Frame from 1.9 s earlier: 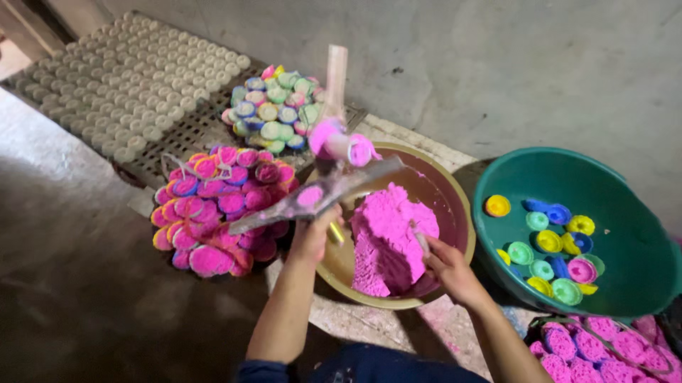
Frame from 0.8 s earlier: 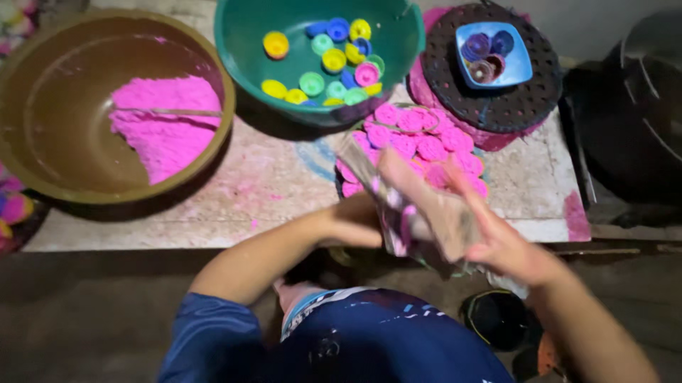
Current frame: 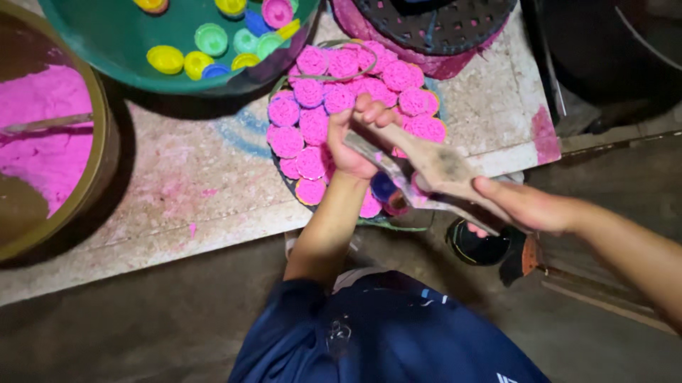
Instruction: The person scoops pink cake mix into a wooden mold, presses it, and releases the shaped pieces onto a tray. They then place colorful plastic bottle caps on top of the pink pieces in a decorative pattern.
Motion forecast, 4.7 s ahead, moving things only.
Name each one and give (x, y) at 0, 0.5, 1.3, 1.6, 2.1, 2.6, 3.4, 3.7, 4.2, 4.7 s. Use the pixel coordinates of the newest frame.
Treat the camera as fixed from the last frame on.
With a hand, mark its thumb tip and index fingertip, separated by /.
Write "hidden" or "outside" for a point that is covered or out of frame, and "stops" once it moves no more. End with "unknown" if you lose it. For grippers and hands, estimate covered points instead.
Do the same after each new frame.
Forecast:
wooden dough press: (432, 176) (410, 173) (407, 168) (415, 161) (424, 151) (449, 146) (421, 144) (417, 142) (419, 136) (433, 133)
left hand: (346, 113)/(358, 112) (331, 115)/(343, 121) (331, 105)/(347, 111) (343, 98)/(356, 104) (365, 105)/(391, 117) (370, 206)/(373, 176) (361, 90)/(366, 105) (354, 85)/(359, 102) (365, 79)/(368, 94) (381, 70)/(382, 84)
right hand: (482, 180)/(463, 215) (445, 190)/(444, 210) (443, 183)/(438, 209) (450, 177)/(454, 206) (457, 176)/(450, 192) (482, 173)/(467, 193) (457, 154)/(463, 177) (446, 155)/(454, 176) (453, 150)/(458, 170) (469, 143)/(474, 165)

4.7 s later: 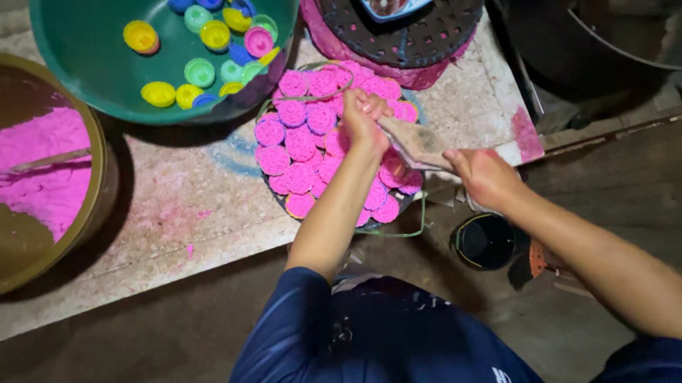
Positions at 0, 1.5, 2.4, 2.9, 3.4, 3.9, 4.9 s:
wooden dough press: (413, 144) (494, 152) (440, 150) stops
mint green plastic cup: hidden hidden (204, 106) (204, 106) (204, 106) (252, 122) (371, 162)
yellow plastic cup: (141, 36) (141, 36) (141, 36) hidden hidden hidden (161, 186)
left hand: (358, 89)/(360, 102) (272, 192)/(267, 170) (82, 171)/(87, 146) (160, 78)/(158, 53) (178, 121)/(182, 106) (165, 135)/(173, 113) (187, 194)/(178, 161)
right hand: (446, 151)/(455, 171) (485, 190)/(489, 194) (225, 81)/(222, 57) (207, 78)/(196, 57) (238, 62)/(228, 38) (190, 119)/(175, 92) (368, 177)/(376, 139)

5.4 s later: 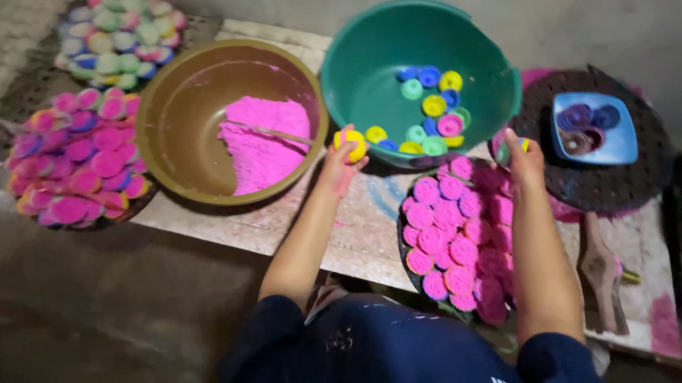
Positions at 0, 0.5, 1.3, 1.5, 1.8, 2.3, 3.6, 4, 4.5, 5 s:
brown basin of pink dough: (231, 122) (231, 122) (242, 181) (227, 197) (212, 211) (210, 201) (275, 173) stops
green plastic basin: (419, 83) (421, 80) (392, 74) (356, 72) (298, 64) (230, 46) stops
green wire tray handle: hidden hidden hidden hidden hidden hidden (456, 179) (456, 182) (410, 105) (425, 103)
mint green plastic cup: (503, 152) (475, 153) (445, 146) (422, 148) (386, 150) (324, 153) hidden hidden (461, 119) (448, 160)
blue plastic cup: hidden hidden hidden hidden hidden hidden hidden hidden (468, 119) (454, 148)
yellow plastic cup: (524, 145) hidden hidden hidden hidden (320, 135) hidden hidden (476, 116) (457, 157)
yellow plastic cup: (350, 146) (299, 210) (244, 282) (200, 304) (156, 320) (132, 303) (201, 258) (272, 225) (410, 245) (409, 245)
pink plastic cup: hidden hidden (235, 283) hidden hidden hidden (192, 263) (260, 231) (404, 243) hidden
yellow plastic cup: hidden hidden (231, 284) hidden hidden hidden (184, 264) (249, 234) (396, 247) (405, 250)
left hand: (354, 144)/(352, 128) (305, 204)/(301, 191) (249, 286)/(247, 268) (211, 300)/(207, 281) (170, 312)/(171, 291) (148, 303)/(150, 283) (215, 260)/(199, 234) (280, 239)/(268, 203) (410, 268)/(416, 229) (411, 263)/(415, 220)
right hand: (508, 133)/(510, 142) (476, 126)/(474, 127) (438, 122)/(440, 122) (407, 124)/(418, 119) (348, 107)/(360, 102) (302, 144)/(298, 147) (494, 167)/(492, 166) (487, 183)/(488, 183) (458, 134)/(469, 100) (447, 173)/(460, 141)

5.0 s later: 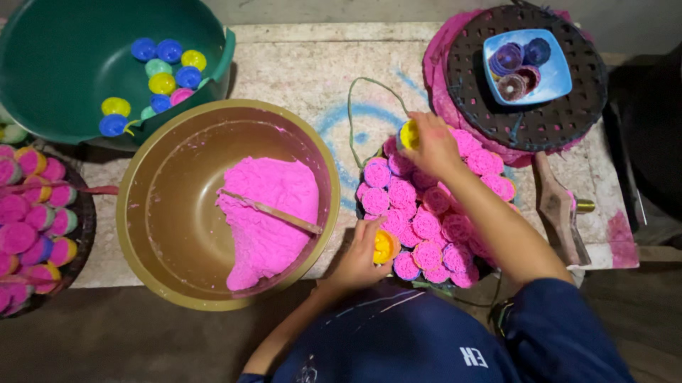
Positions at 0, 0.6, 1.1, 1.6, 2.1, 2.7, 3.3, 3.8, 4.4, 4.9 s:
brown basin of pink dough: (228, 204) (228, 204) (228, 204) (228, 204) (228, 204) (228, 204) (228, 204) (244, 211) (208, 214) (191, 205)
blue plastic cup: (404, 125) (395, 168) (386, 174) stops
yellow plastic cup: (409, 134) (394, 195) (385, 202) stops
yellow plastic cup: (384, 248) (362, 251) (411, 226) (406, 244) (408, 245) (411, 239) (408, 237) (384, 247) stops
yellow plastic cup: (380, 247) (360, 249) (419, 219) (433, 201) (443, 154) (422, 160) stops
left hand: (390, 260)/(383, 216) (374, 258)/(359, 222) (421, 249)/(400, 188) (408, 260)/(402, 218) (407, 259)/(413, 227) (412, 255)/(412, 221) (403, 266)/(404, 237) (153, 226)/(144, 193) (24, 201)/(7, 176) (90, 135)/(91, 114)
right hand: (403, 154)/(408, 119) (386, 217)/(391, 168) (422, 214)/(421, 206) (441, 197)/(444, 192) (456, 148)/(456, 143) (439, 202)/(439, 195) (418, 206)/(422, 197) (302, 214)/(292, 197) (217, 201)/(205, 188) (137, 111)/(136, 103)

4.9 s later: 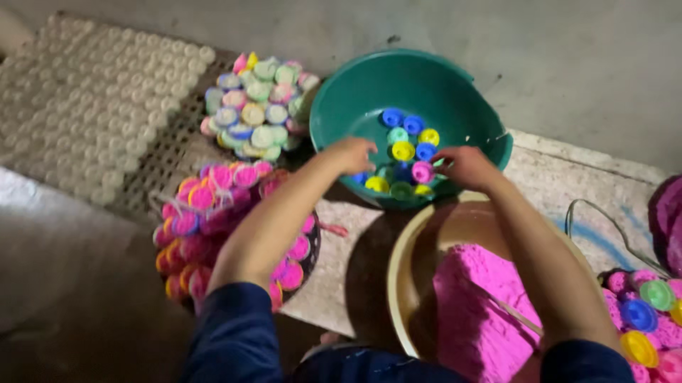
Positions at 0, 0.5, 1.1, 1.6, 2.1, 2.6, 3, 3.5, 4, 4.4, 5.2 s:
mint green plastic cup: hidden (397, 203) (397, 203) hidden hidden hidden outside outside outside stops
pink plastic cup: (422, 171) (422, 171) hidden hidden hidden outside outside outside (680, 315) outside outside
blue plastic cup: hidden hidden hidden hidden (492, 169) outside outside outside outside outside outside
yellow plastic cup: hidden hidden hidden hidden hidden hidden outside outside (612, 374) (614, 365) outside
left hand: (373, 173)/(376, 154) (349, 182)/(356, 175) (372, 197)/(377, 186) (381, 205)/(385, 195) (463, 156)/(474, 171) outside outside outside (622, 377)/(621, 366) (623, 367)/(628, 358) outside/(681, 365)
right hand: (436, 172)/(432, 163) (390, 166)/(398, 162) (399, 179)/(402, 164) (394, 208)/(388, 184) (465, 191)/(476, 149) outside outside outside outside outside outside

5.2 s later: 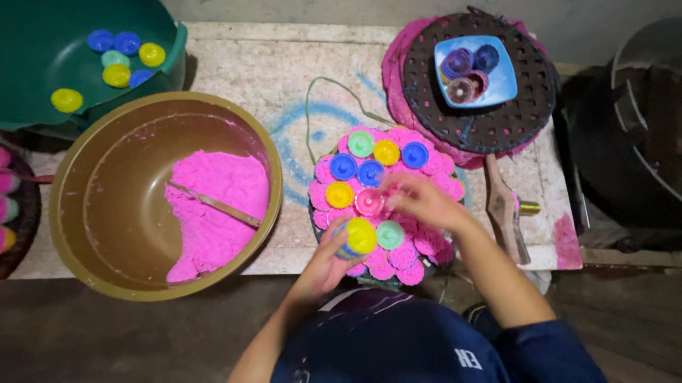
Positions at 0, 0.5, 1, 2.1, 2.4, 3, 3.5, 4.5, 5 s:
yellow plastic cup: hidden (403, 241) (423, 185) (427, 175) stops
blue plastic cup: hidden (414, 242) (431, 184) (434, 197) stops
yellow plastic cup: (360, 235) (426, 239) (443, 181) (427, 224) (397, 209) stops
blue plastic cup: (346, 249) (393, 241) (378, 223) (354, 232) (352, 229) (330, 232) (329, 228) (415, 259) (403, 264)
left hand: (342, 233)/(349, 219) (387, 228)/(404, 227) (360, 214)/(384, 219) (336, 221)/(362, 228) (333, 217)/(359, 225) (310, 222)/(336, 225) (309, 219)/(335, 222) (367, 209)/(372, 202) (385, 234)/(388, 232)
right hand: (391, 201)/(383, 180) (418, 229)/(408, 227) (448, 180)/(445, 173) (438, 216)/(441, 211) (404, 203)/(407, 198) (396, 188)/(396, 182) (399, 217)/(398, 207) (414, 268)/(415, 255) (405, 272)/(401, 259)

